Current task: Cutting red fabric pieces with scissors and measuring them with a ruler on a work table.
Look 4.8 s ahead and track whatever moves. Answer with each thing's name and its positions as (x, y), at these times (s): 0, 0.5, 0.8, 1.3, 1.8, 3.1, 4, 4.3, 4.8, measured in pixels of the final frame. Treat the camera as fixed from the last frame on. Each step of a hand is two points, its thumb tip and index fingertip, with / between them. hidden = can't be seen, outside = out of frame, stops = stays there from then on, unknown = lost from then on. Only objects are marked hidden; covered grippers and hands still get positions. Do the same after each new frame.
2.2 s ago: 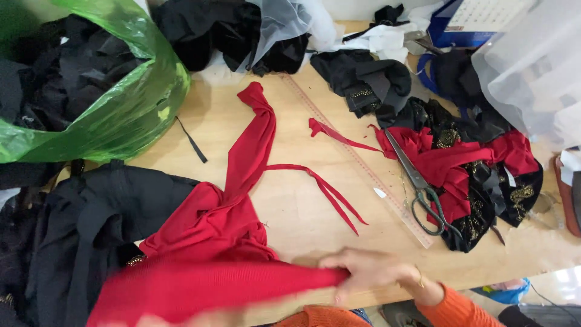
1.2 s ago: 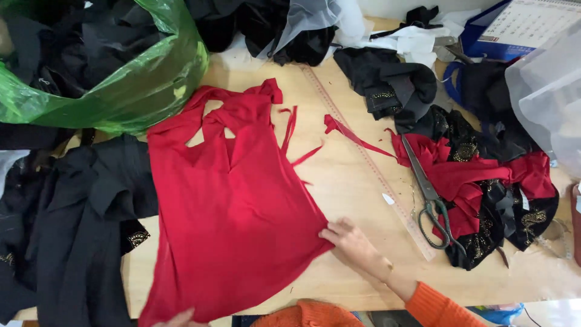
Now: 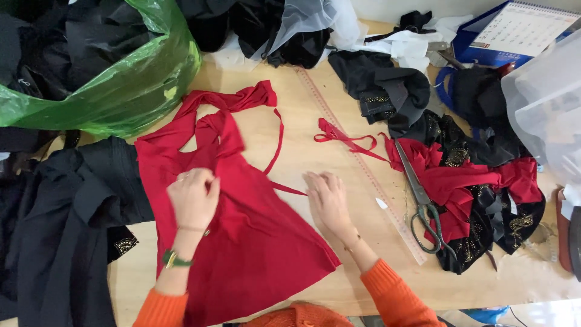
red halter garment: (236, 209) (228, 213) (226, 216) (220, 219) (220, 227) (244, 197) (236, 199) stops
thin red fabric strip: (278, 145) (317, 152) (327, 147) stops
left hand: (219, 179)/(213, 184) (241, 178)/(248, 168) (256, 187)/(257, 185) (247, 196)/(244, 190) (185, 181)/(182, 179) (281, 135)/(286, 129) (265, 180)/(258, 168) (249, 180)/(242, 181) (257, 170)/(258, 164)
right hand: (309, 191)/(306, 176) (342, 160)/(342, 154) (300, 229)/(301, 209) (299, 231)/(300, 232) (322, 252)/(329, 256) (340, 246)/(342, 253) (313, 193)/(309, 178) (287, 160)/(284, 142) (287, 162)/(288, 142)

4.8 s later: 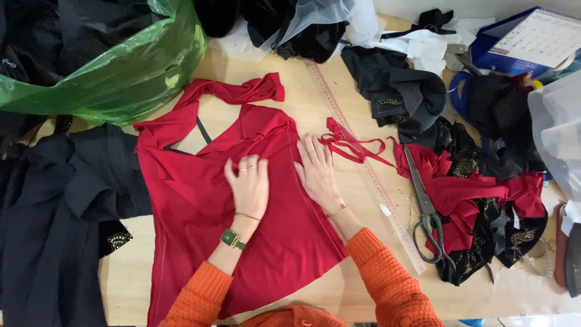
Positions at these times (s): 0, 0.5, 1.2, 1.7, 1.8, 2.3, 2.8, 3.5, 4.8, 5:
large tailor's scissors: (426, 204) (426, 204) (426, 204) (426, 204) (426, 204) (426, 204) (423, 204) (405, 324) (383, 315) (385, 315)
left hand: (262, 169)/(263, 163) (284, 161)/(284, 140) (315, 241)/(315, 211) (302, 271)/(302, 258) (298, 275)/(297, 265) (312, 283)/(311, 269) (338, 280)/(344, 258) (333, 261)/(336, 262) (340, 262)/(340, 264) (340, 262)/(340, 264)
right hand: (294, 162)/(296, 141) (302, 158)/(302, 137) (319, 230)/(318, 204) (338, 241)/(336, 223) (341, 243)/(339, 225) (404, 241)/(411, 222) (425, 239)/(443, 220) outside/(391, 326) outside/(374, 295) outside/(372, 295)

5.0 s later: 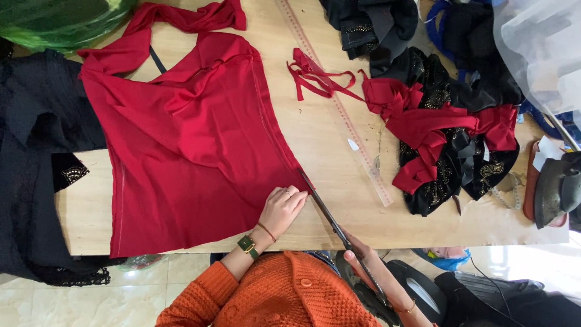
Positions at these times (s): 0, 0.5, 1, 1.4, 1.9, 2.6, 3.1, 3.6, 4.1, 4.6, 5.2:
red halter garment: (188, 134) (187, 134) (186, 134) (185, 134) (189, 135) (188, 133) (191, 131) (191, 126) (188, 123) (188, 122) (200, 138)
large tailor's scissors: (345, 239) (332, 226) (324, 217) (319, 210) (309, 197) (296, 181) (288, 174) (279, 157) (271, 145) (268, 136) (268, 133)
left hand: (304, 194)/(304, 196) (302, 196)/(303, 198) (299, 194)/(301, 196) (300, 195)/(301, 196) (291, 199)/(290, 197) (271, 206)/(270, 203) (265, 207)/(265, 205) (262, 204)/(263, 201) (261, 202)/(262, 199) (261, 200)/(261, 198) (238, 67)/(252, 57)
right hand: (344, 250)/(336, 225) (328, 235)/(328, 212) (319, 225)/(319, 202) (310, 218)/(311, 195) (299, 202)/(302, 183) (291, 189)/(297, 173) (284, 182)/(287, 170) (275, 166)/(280, 158) (266, 151)/(273, 144) (261, 137)/(275, 136) (261, 134)/(272, 138)

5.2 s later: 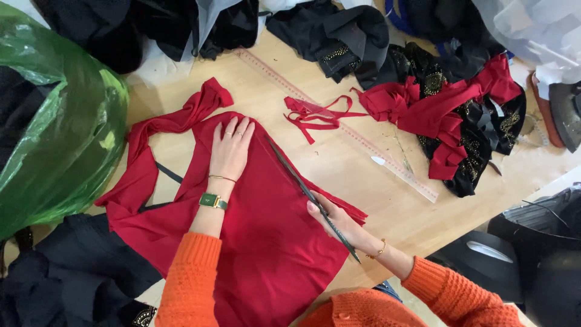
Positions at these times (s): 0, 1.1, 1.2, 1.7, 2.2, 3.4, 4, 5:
red halter garment: (236, 218) (235, 217) (236, 218) (235, 218) (237, 217) (237, 227) (233, 232) (228, 233)
large tailor's scissors: (311, 197) (300, 187) (298, 185) (297, 184) (299, 181) (372, 226) (413, 230) (356, 238)
thin red fabric strip: (333, 103) (333, 103) (333, 103) (333, 103) (333, 103) (348, 107) (347, 95) (347, 95)
thin red fabric strip: (308, 125) (308, 125) (308, 125) (308, 125) (308, 125) (355, 144) stops
long red edge trimming: (334, 201) (334, 201) (334, 201) (334, 201) (334, 201) (326, 153) (370, 165) (369, 169)
left hand: (245, 140)/(253, 126) (242, 139)/(249, 123) (242, 139)/(249, 123) (242, 138)/(249, 122) (242, 138)/(250, 122) (367, 252)/(351, 223) (341, 221)/(339, 217) (331, 232)/(328, 230)
right hand: (306, 201)/(309, 193) (291, 187)/(292, 198) (290, 187)/(291, 198) (291, 183)/(293, 199) (296, 183)/(296, 200) (384, 238)/(371, 241) (426, 240)/(402, 231) (357, 249)/(347, 230)

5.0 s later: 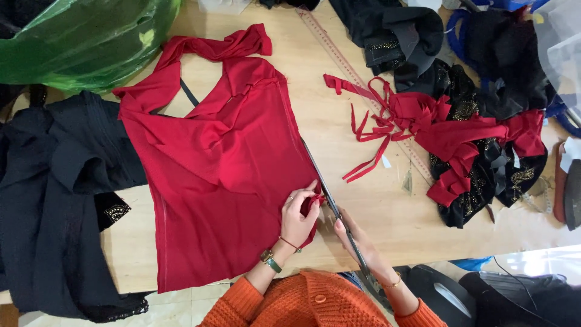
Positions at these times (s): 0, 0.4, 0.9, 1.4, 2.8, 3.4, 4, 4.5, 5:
red halter garment: (222, 163) (222, 162) (223, 160) (226, 159) (222, 158) (222, 158) (222, 158) (229, 167) (237, 182)
large tailor's scissors: (337, 214) (339, 216) (352, 228) (354, 226) (332, 207) (330, 201) (328, 202) (366, 188) (367, 177)
left hand: (316, 201)/(314, 198) (309, 201)/(307, 200) (319, 168)/(306, 141) (329, 191)/(315, 167) (308, 182)/(308, 177) (308, 181)/(307, 177) (309, 181)/(308, 175) (338, 244)/(340, 210) (318, 250)/(320, 244)
right hand: (334, 223)/(331, 206) (342, 223)/(333, 213) (354, 239)/(342, 241) (355, 239)/(341, 234) (333, 214)/(324, 203) (334, 210)/(326, 202) (327, 209)/(317, 205) (356, 210)/(372, 192) (363, 200)/(376, 170)

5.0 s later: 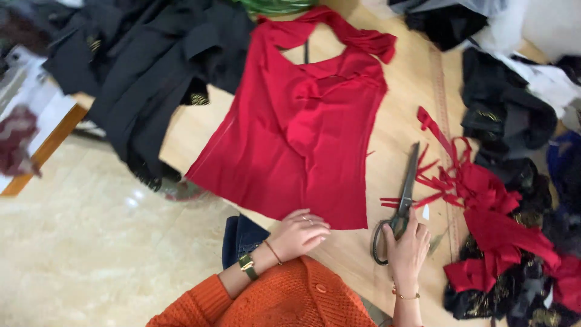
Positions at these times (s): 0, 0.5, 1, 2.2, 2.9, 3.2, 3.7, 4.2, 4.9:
red halter garment: (304, 132) (304, 132) (306, 130) (320, 125) (321, 123) (322, 122) (325, 120) stops
left hand: (323, 235)/(328, 233) (222, 191)/(197, 178) (207, 170)/(198, 172) (311, 186)/(311, 183) (313, 181)/(317, 179) (322, 181)/(326, 179) (321, 179)/(325, 177) (319, 169)/(321, 170) (328, 175)/(333, 173)
right hand: (385, 227)/(414, 209) (377, 231)/(400, 212) (391, 243)/(406, 225) (320, 195)/(327, 186) (331, 186)/(325, 189) (335, 187)/(329, 191) (325, 183)/(328, 176) (320, 187)/(322, 187) (335, 182)/(339, 177)

